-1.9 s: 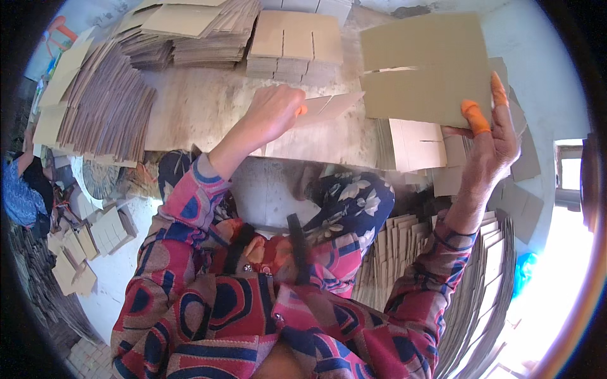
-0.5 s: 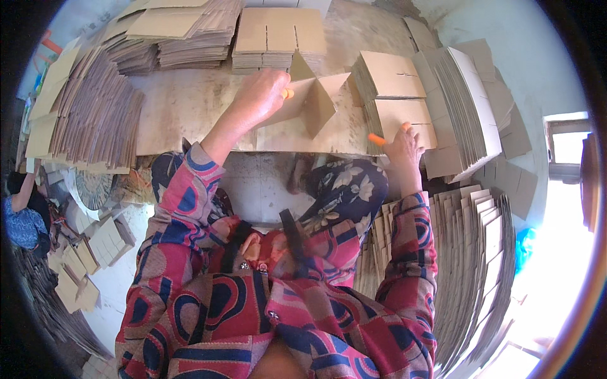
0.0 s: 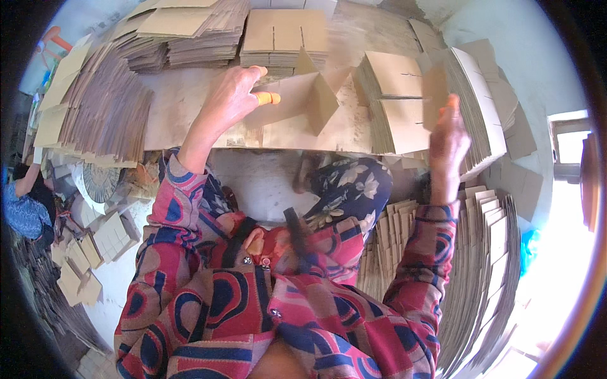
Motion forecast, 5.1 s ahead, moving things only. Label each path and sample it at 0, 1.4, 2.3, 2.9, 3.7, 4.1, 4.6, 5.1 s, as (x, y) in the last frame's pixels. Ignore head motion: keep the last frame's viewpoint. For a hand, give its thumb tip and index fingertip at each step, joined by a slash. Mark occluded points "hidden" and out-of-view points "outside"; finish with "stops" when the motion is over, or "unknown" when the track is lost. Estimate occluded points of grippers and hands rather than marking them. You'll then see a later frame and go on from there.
two-slot cardboard sheet: (292, 97) (275, 96) (279, 113) (282, 123) outside (186, 7) (192, 6) (192, 6)
single-slot cardboard sheet: (318, 93) (317, 117) (321, 127) (317, 138) outside outside outside outside
single-slot cardboard sheet: (434, 95) (283, 74) (304, 93) (293, 124) (180, 6) (174, 19) (188, 14) (188, 14)
left hand: (274, 96)/(261, 75) (269, 93)/(264, 89) (262, 106)/(259, 93) (263, 108)/(275, 86) (200, 27)/(202, 16) (213, 39)/(203, 19) (202, 13)/(177, 29) (220, 49)/(203, 42)
right hand: (444, 116)/(454, 92) (308, 86)/(304, 44) (310, 110)/(318, 76) (328, 112)/(314, 101) (363, 153)/(369, 138) (356, 159)/(361, 150) (352, 160)/(355, 153) (388, 141)/(414, 132)

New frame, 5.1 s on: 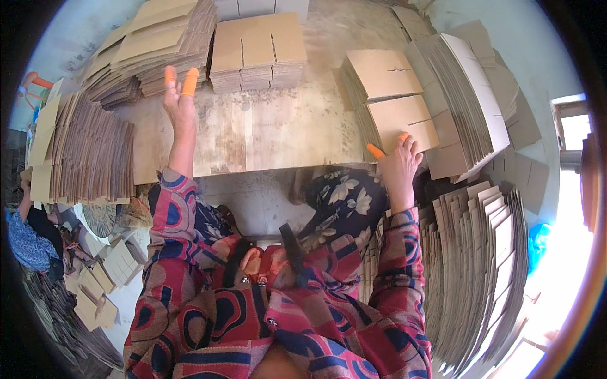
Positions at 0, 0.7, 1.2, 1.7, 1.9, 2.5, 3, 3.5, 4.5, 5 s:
two-slot cardboard sheet: (258, 42) (261, 41) (252, 46) (261, 30) (259, 89) (273, 124) (266, 134) (268, 135) (268, 130) (263, 136)
single-slot cardboard sheet: (403, 123) (405, 119) (412, 116) (431, 89) (433, 78) (329, 86) (305, 95) (285, 106) (296, 125) (292, 136)
single-slot cardboard sheet: hidden hidden (397, 135) (397, 135) (397, 135) (397, 135) (397, 135) (397, 135) (408, 121) (362, 78)
left hand: (186, 75)/(170, 68) (264, 72)/(252, 52) (258, 71)/(253, 70) (242, 44)/(250, 37) (245, 99)/(249, 96) (259, 119)/(263, 117) (264, 120)/(263, 117) (270, 118)/(267, 116) (239, 143)/(225, 124) (237, 142)/(236, 132)
right hand: (380, 145)/(408, 133) (395, 139)/(403, 140) (409, 149)/(413, 132) (466, 143)/(494, 127) (483, 135)/(510, 112) (388, 87)/(397, 49) (340, 83)/(341, 46) (314, 107)/(303, 63) (393, 136)/(399, 138) (446, 103)/(448, 60)

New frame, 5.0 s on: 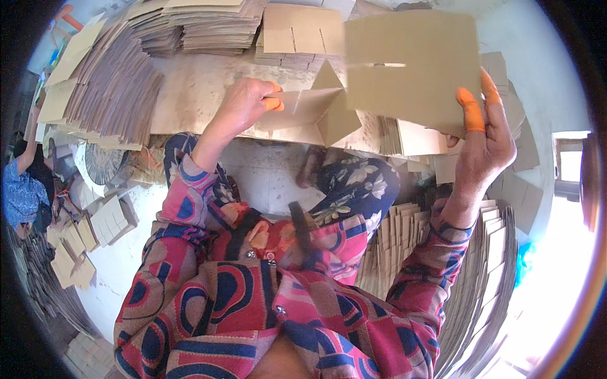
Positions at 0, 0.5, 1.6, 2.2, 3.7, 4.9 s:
two-slot cardboard sheet: (303, 106) (293, 109) (301, 110) (292, 116) outside outside
single-slot cardboard sheet: (334, 109) (341, 136) (332, 91) (309, 126) outside outside
single-slot cardboard sheet: (413, 70) (341, 80) (307, 113) (297, 122) (198, 9) outside
single-slot cardboard sheet: (422, 140) (422, 140) (422, 140) (422, 140) (422, 140) (439, 96)
left hand: (279, 105)/(277, 97) (286, 106)/(285, 103) (292, 110)/(289, 103) (294, 107)/(288, 69) (200, 22)/(206, 12) (312, 26)/(308, 27)
right hand: (472, 101)/(477, 71) (382, 78)/(384, 52) (319, 114)/(347, 94) (329, 122)/(316, 106) (398, 144)/(416, 133) (399, 140)/(406, 142)

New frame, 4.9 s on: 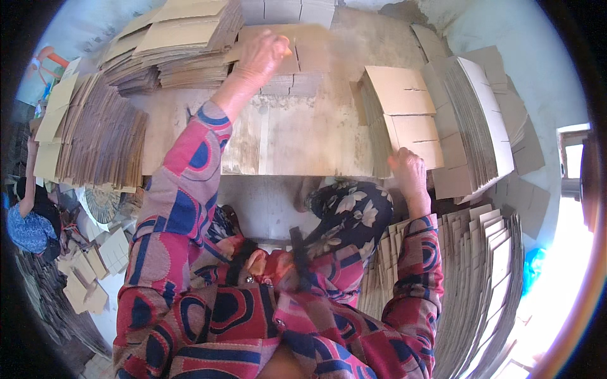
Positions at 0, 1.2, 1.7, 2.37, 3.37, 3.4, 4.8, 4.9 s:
two-slot cardboard sheet: (283, 45) (302, 136) (292, 146) (290, 147) (285, 148) (286, 149) (294, 139) (288, 140)
single-slot cardboard sheet: (415, 140) (404, 109) (365, 106) (362, 107) (315, 109) (316, 110) (323, 139) (318, 140)
single-slot cardboard sheet: hidden (408, 176) (408, 176) (408, 176) (408, 176) (408, 176) (408, 176) (408, 155)
left hand: (283, 49)/(279, 50) (285, 131)/(283, 130) (285, 131)/(281, 128) (287, 135)/(281, 131) (289, 131)/(287, 123) (290, 129)/(287, 122) (287, 137)/(276, 124) (277, 139)/(265, 127)
right hand: (391, 158)/(399, 159) (468, 148)/(478, 104) (431, 124)/(430, 79) (420, 120)/(416, 77) (343, 127)/(340, 78) (344, 128)/(340, 80) (390, 151)/(418, 138) (381, 154)/(399, 152)

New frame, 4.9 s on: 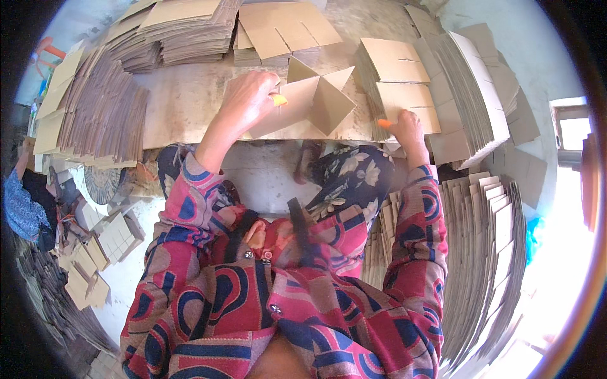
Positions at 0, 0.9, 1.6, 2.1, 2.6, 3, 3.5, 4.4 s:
two-slot cardboard sheet: (294, 100) (273, 111) (272, 111) (280, 108) (280, 125) (270, 20) outside (184, 0)
single-slot cardboard sheet: (322, 98) (330, 128) (321, 71) (317, 85) (315, 134) (337, 4) outside outside
single-slot cardboard sheet: (410, 106) (228, 77) (230, 106) (255, 110) (257, 125) (123, 34) (172, 0) (171, 7)
left hand: (283, 100)/(271, 88) (266, 105)/(266, 95) (275, 104)/(275, 97) (281, 110)/(278, 101) (274, 107)/(286, 85) (244, 81)/(256, 49) (199, 19)/(199, 12) (204, 17)/(198, 17)
right hand: (383, 123)/(399, 121) (382, 54)/(380, 20) (315, 107)/(303, 65) (311, 107)/(335, 76) (320, 114)/(301, 86) (341, 91)/(333, 61) (348, 131)/(345, 111) (390, 123)/(406, 115)

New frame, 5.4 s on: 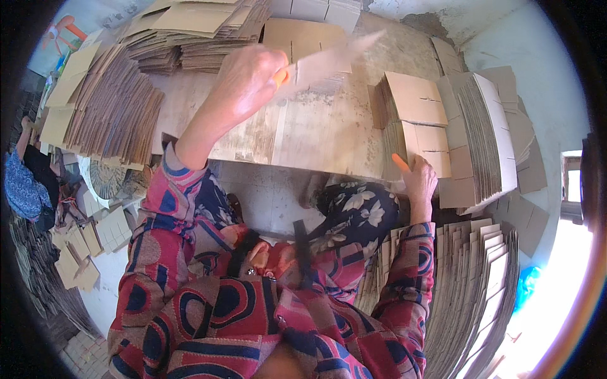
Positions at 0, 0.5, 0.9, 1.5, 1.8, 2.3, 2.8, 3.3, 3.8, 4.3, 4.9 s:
two-slot cardboard sheet: (318, 66) (310, 115) (306, 130) (305, 133) (303, 131) (296, 130) (303, 129) (306, 127) (300, 127) (296, 128) (289, 132)
single-slot cardboard sheet: (427, 150) (442, 116) (406, 98) (382, 94) (371, 98) (338, 107) (324, 122) (325, 120) (325, 120) (319, 122) (308, 159)
single-slot cardboard sheet: (415, 99) (415, 99) (415, 99) (415, 99) (415, 99) (415, 99) (415, 99) (415, 99) (414, 91) (437, 76) (149, 212)
left hand: (276, 74)/(276, 70) (289, 119)/(290, 107) (291, 126)/(293, 123) (291, 125)/(294, 120) (291, 123)/(294, 121) (290, 127)/(291, 122) (291, 122)/(293, 120) (281, 136)/(281, 103) (270, 148)/(268, 118) (266, 143)/(257, 114) (272, 131)/(275, 127)
right hand: (404, 159)/(414, 167) (459, 144)/(494, 112) (446, 115)/(469, 67) (423, 101)/(428, 49) (402, 101)/(408, 51) (369, 114)/(373, 65) (338, 131)/(340, 88) (396, 111)/(431, 95) (409, 107)/(416, 112) (450, 97)/(459, 90) (372, 91)/(384, 32)

